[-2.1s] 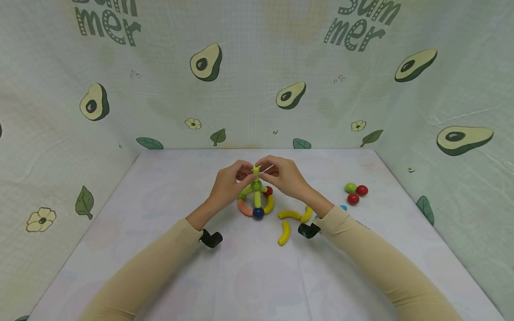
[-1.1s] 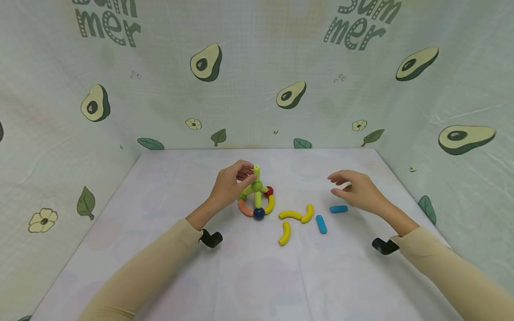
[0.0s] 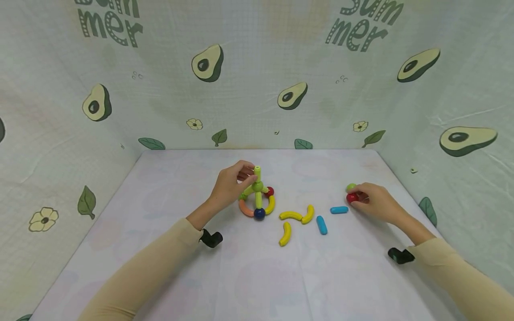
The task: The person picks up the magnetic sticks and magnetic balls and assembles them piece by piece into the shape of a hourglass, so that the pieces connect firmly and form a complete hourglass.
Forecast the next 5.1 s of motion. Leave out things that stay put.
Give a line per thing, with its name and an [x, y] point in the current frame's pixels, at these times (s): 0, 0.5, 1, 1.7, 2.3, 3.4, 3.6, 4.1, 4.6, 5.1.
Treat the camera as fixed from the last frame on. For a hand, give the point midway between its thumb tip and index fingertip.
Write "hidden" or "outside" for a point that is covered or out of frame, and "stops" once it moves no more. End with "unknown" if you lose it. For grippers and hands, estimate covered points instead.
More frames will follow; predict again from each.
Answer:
red magnetic ball: [352, 198] [313, 178] [273, 163] [258, 163] [257, 163] [246, 166] stops
blue straight magnetic stick: [340, 210] [340, 210] [340, 210] [340, 210] [340, 210] [340, 210] [340, 210] [341, 210] [339, 209] [311, 190]
left hand: [257, 175] [257, 173] [257, 173] [255, 170] [255, 164] [244, 167] stops
right hand: [355, 200] [315, 179] [274, 164] [259, 164] [260, 164] [322, 198] [329, 201] [340, 211] [339, 211] [310, 193]

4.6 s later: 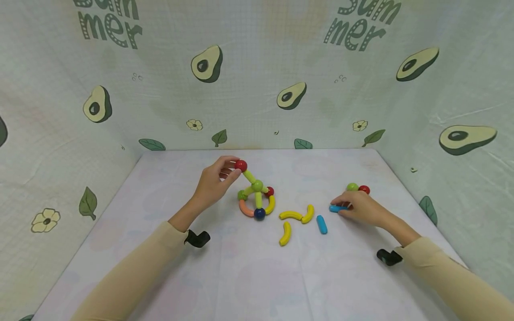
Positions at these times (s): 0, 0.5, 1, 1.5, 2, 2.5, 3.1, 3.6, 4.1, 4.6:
blue straight magnetic stick: [338, 208] [310, 190] [274, 175] [259, 171] [258, 174] stops
green magnetic ball: [353, 188] [353, 188] [353, 188] [353, 188] [353, 188] [353, 188] [353, 188] [353, 188] [351, 187] [341, 182]
right hand: [339, 210] [310, 193] [274, 177] [259, 173] [258, 174] [257, 174] [299, 175] [348, 184] [353, 189] [342, 185]

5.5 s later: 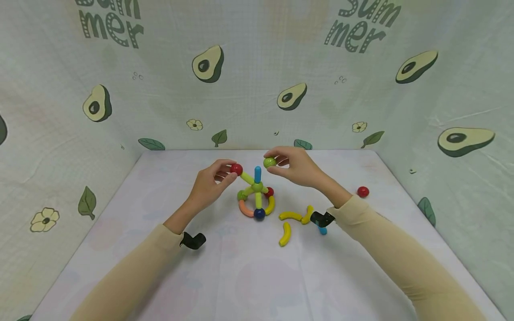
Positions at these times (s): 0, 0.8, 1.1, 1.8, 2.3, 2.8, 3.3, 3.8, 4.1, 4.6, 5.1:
green magnetic ball: [269, 163] [256, 163] stops
yellow curved magnetic stick: [308, 215] [308, 215] [308, 215] [308, 215] [308, 215] [308, 215] [308, 216] [312, 210] [312, 205] [310, 203] [293, 171]
right hand: [268, 165] [254, 165] [254, 165] [275, 168] [302, 190] [309, 212] [310, 222] [311, 215] [312, 209] [312, 207] [292, 173]

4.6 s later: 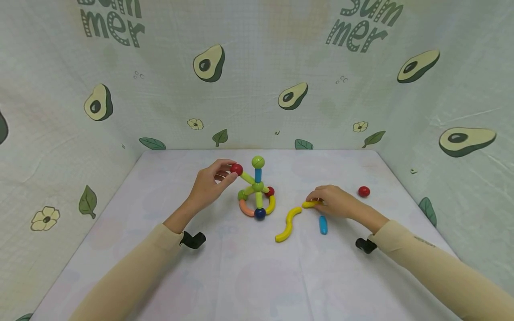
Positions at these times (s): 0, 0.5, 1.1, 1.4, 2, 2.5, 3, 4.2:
yellow curved magnetic stick: [312, 203] [294, 171] [261, 140] [256, 141] [256, 145] [253, 157] [250, 157] [244, 161]
right hand: [312, 206] [293, 173] [261, 140] [255, 141] [256, 145] [254, 157] [253, 157] [258, 158]

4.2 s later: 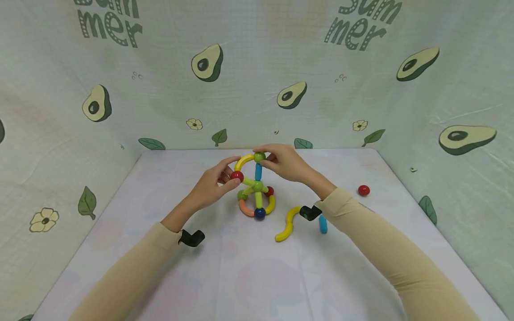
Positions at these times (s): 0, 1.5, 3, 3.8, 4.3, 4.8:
green magnetic ball: [259, 157] hidden [249, 157] [247, 157] stops
yellow curved magnetic stick: [243, 160] hidden [237, 166] stops
blue straight magnetic stick: [323, 224] [323, 224] [315, 214] [265, 172] [258, 173] [257, 173]
right hand: [257, 158] [296, 191] [313, 219] [266, 175] [259, 173] [257, 173]

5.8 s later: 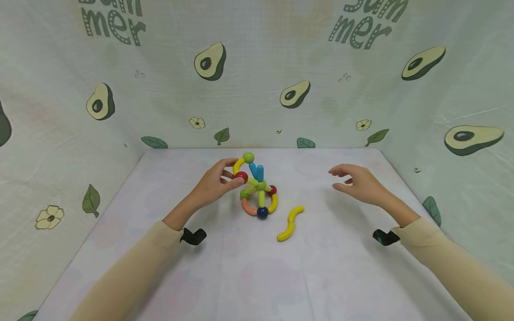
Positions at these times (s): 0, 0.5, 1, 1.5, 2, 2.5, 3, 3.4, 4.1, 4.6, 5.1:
red magnetic ball: [367, 190] [367, 190] [365, 191] [332, 175] [281, 160] [261, 161] stops
yellow curved magnetic stick: [288, 233] [288, 233] [288, 233] [288, 233] [288, 233] [288, 233] [288, 233] [288, 233] [288, 233] [281, 227] [281, 219]
right hand: [334, 180] [369, 188] [366, 193] [334, 176] [282, 163] [261, 163] [261, 163] [269, 165] [292, 220] [291, 226] [291, 217]

